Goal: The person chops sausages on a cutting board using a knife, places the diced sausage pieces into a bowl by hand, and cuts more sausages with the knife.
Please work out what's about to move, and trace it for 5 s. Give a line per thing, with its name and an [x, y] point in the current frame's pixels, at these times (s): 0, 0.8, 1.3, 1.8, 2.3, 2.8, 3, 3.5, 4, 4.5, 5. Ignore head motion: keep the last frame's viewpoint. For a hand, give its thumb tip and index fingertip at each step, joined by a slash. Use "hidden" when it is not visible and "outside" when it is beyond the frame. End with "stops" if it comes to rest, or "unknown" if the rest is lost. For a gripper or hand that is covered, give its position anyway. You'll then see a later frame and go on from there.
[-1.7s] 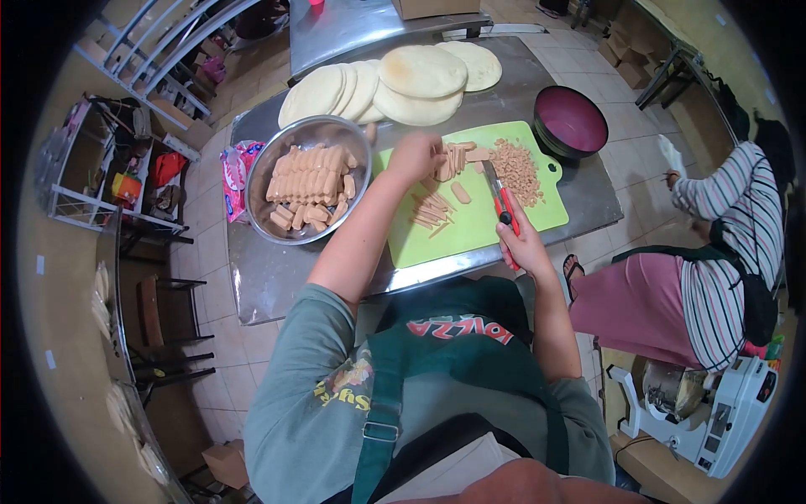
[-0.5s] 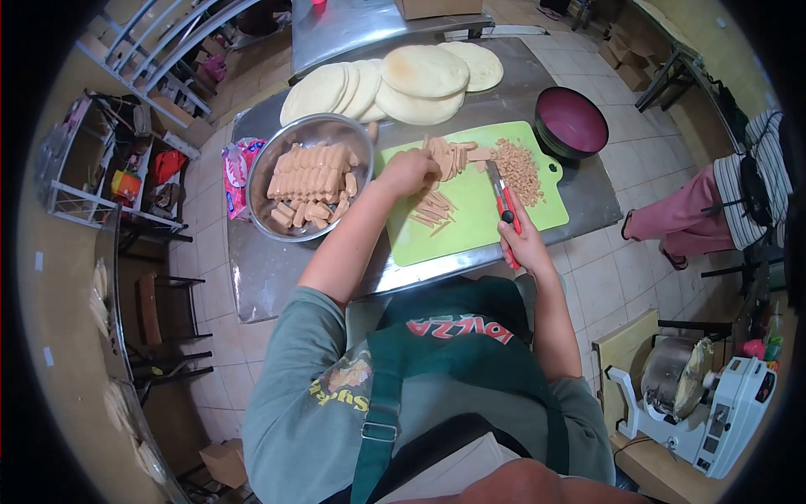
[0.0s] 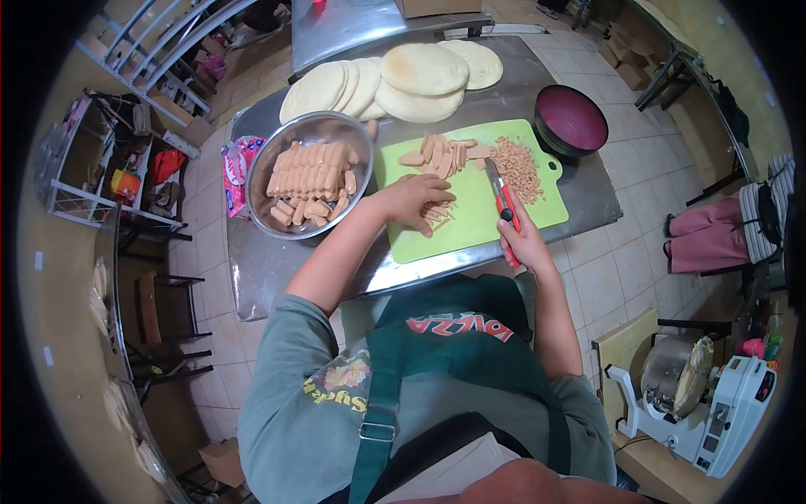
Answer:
red utility knife: [505, 208] [500, 218] [503, 222] [496, 218] [500, 219] [499, 217] [501, 219] [497, 218] [501, 244] [501, 223] [501, 217]
bunch of thin sausage strips: [436, 210] [441, 206] [458, 201] [457, 201] [459, 200] [463, 199] [468, 197] stops
left hand: [427, 229]/[451, 196] [452, 221]/[442, 190] [467, 215]/[462, 184] [453, 212]/[446, 191] [459, 204]/[455, 191] [467, 211]/[467, 187] [473, 206]/[473, 185] [477, 204]/[476, 187] [475, 201]/[475, 188] [473, 205]/[475, 183] [469, 210]/[474, 186]
right hand: [500, 224]/[509, 189] [496, 236]/[501, 198] [501, 240]/[502, 203] [500, 236]/[494, 202] [504, 239]/[498, 204] [501, 237]/[499, 202] [503, 237]/[501, 203] [498, 238]/[498, 204] [500, 266]/[500, 231] [501, 241]/[503, 207] [500, 237]/[501, 203]

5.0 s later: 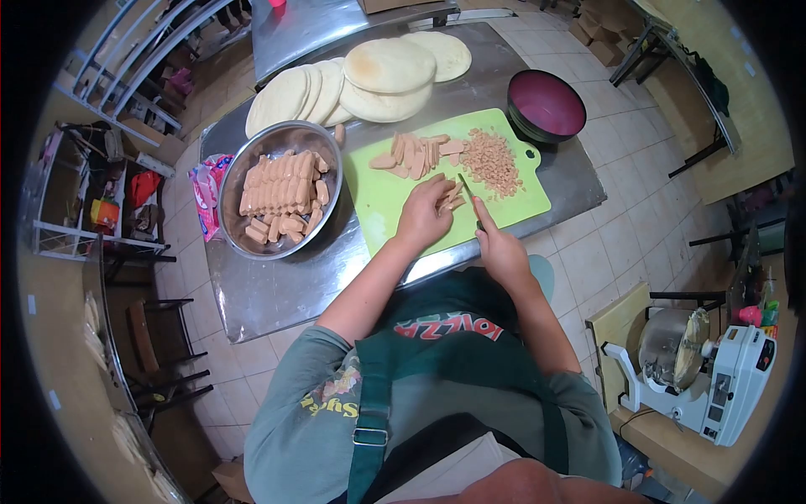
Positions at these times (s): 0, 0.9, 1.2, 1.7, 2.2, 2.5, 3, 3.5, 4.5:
red utility knife: [480, 214] [477, 220] [473, 217] [481, 225] [485, 243] [474, 225] [482, 241] [476, 237] [483, 246]
left hand: [446, 209]/[449, 184] [455, 203]/[453, 190] [456, 201]/[455, 192] [456, 202]/[452, 194] [454, 203]/[451, 195] [450, 205]/[450, 194] [448, 205]/[449, 196] stops
right hand: [481, 235]/[479, 199] [479, 242]/[477, 206] [472, 238]/[471, 201] [484, 250]/[483, 213] [484, 266]/[483, 229] [474, 244]/[476, 206] [484, 263]/[483, 226] [478, 261]/[473, 224] [487, 267]/[481, 231]

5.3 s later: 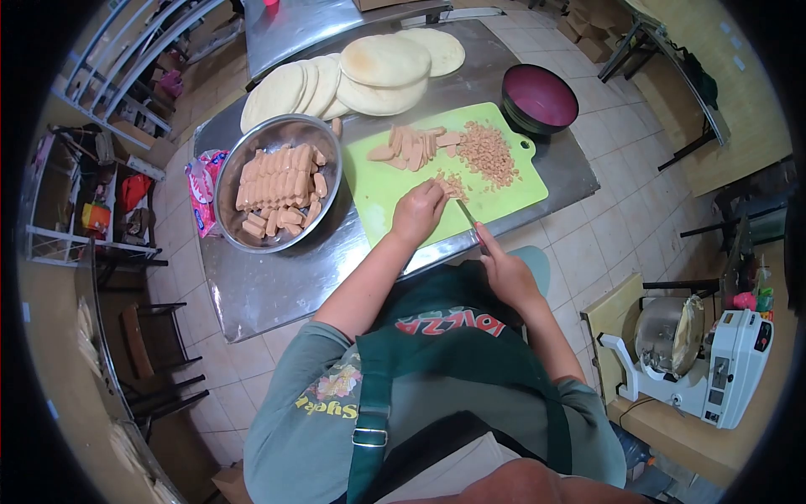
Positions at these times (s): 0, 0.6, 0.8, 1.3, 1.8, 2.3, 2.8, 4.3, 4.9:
red utility knife: [482, 237] [467, 216] [475, 234] [468, 215] [469, 220] [475, 222] [469, 230] [473, 225] [472, 239]
right hand: [485, 258]/[482, 222] [466, 236]/[462, 199] [477, 257]/[473, 220] [474, 237]/[466, 201] [473, 241]/[465, 205] [476, 245]/[474, 207] [470, 249]/[466, 213] [477, 247]/[472, 210] [474, 264]/[470, 228]

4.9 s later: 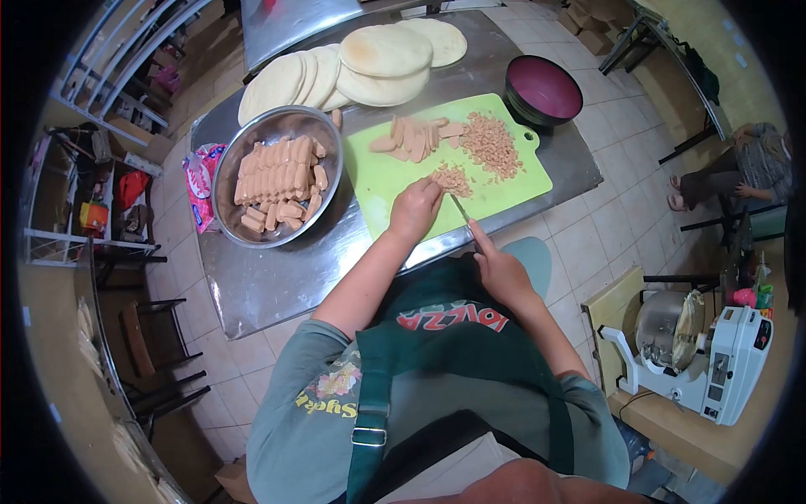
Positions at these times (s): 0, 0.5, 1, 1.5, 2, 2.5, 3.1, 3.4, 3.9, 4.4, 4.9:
red utility knife: [476, 232] [464, 210] [462, 211] [472, 220] [457, 210] [476, 228] [463, 218] [455, 213] [468, 222] [454, 213] [465, 232]
left hand: [442, 193]/[439, 193] [440, 194]/[436, 193] [441, 194]/[438, 193] [440, 193]/[434, 195] [438, 195]/[437, 192] [437, 195]/[433, 194] [435, 196]/[433, 193] [434, 195]/[433, 192] [429, 195]/[426, 192] stops
right hand: [478, 257]/[474, 220] [469, 235]/[461, 198] [465, 231]/[456, 194] [477, 245]/[471, 208] [459, 232]/[452, 194] [480, 250]/[473, 213] [466, 236]/[453, 200] [459, 234]/[447, 197] [471, 245]/[465, 209] [458, 235]/[448, 197] [471, 256]/[462, 221]

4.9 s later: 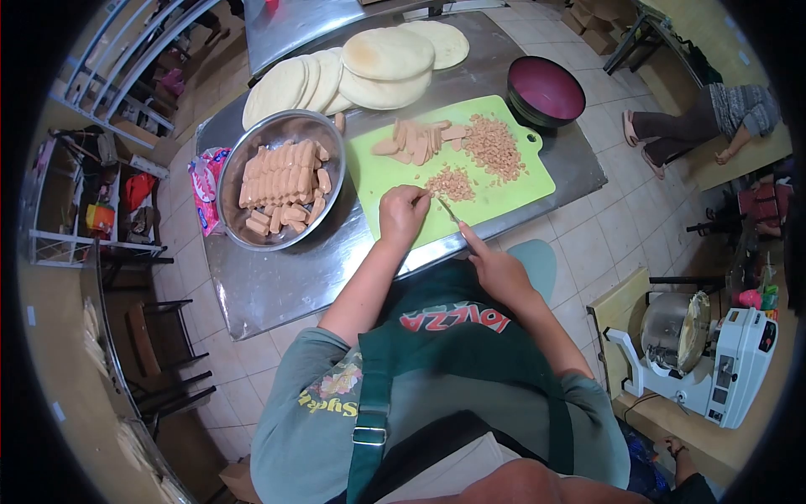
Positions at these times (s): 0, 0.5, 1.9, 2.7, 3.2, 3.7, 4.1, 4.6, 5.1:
red utility knife: [467, 234] [456, 220] [456, 226] [460, 226] [473, 236] [468, 223] [440, 217] [431, 223] [463, 240]
left hand: [429, 197]/[424, 196] [427, 196]/[423, 195] [423, 196]/[419, 197] [436, 221]/[421, 211] [429, 204]/[419, 203] [404, 199]/[402, 186] [409, 209]/[402, 196] [411, 211]/[406, 210] [405, 208]/[407, 198]
right hand: [474, 259]/[464, 224] [462, 242]/[450, 205] [462, 248]/[448, 213] [466, 248]/[455, 213] [479, 258]/[469, 222] [474, 241]/[470, 208] [446, 239]/[440, 201] [436, 245]/[427, 211] [471, 262]/[456, 228]

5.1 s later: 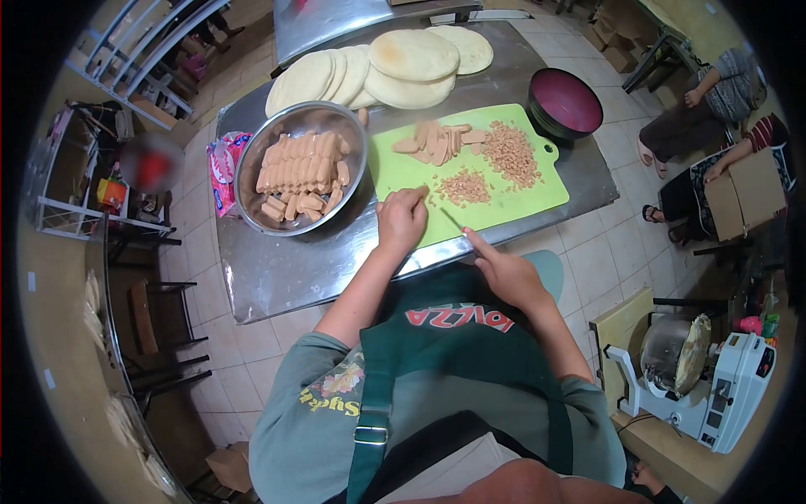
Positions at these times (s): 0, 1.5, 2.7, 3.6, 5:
red utility knife: [476, 241] [545, 155] [553, 154] stops
bunch of thin sausage strips: [465, 188] [483, 184] hidden hidden hidden
pile of diced sausage: [510, 154] [510, 154] [510, 154] [510, 146] [560, 111]
left hand: [422, 206]/[423, 196] [500, 201]/[474, 159] [509, 157]/[496, 142] [495, 116]/[507, 116] [521, 59]/[539, 74]
right hand: [482, 264]/[470, 229] [537, 171]/[541, 156] [519, 140]/[522, 129] [524, 122]/[514, 116] [580, 60]/[572, 58]

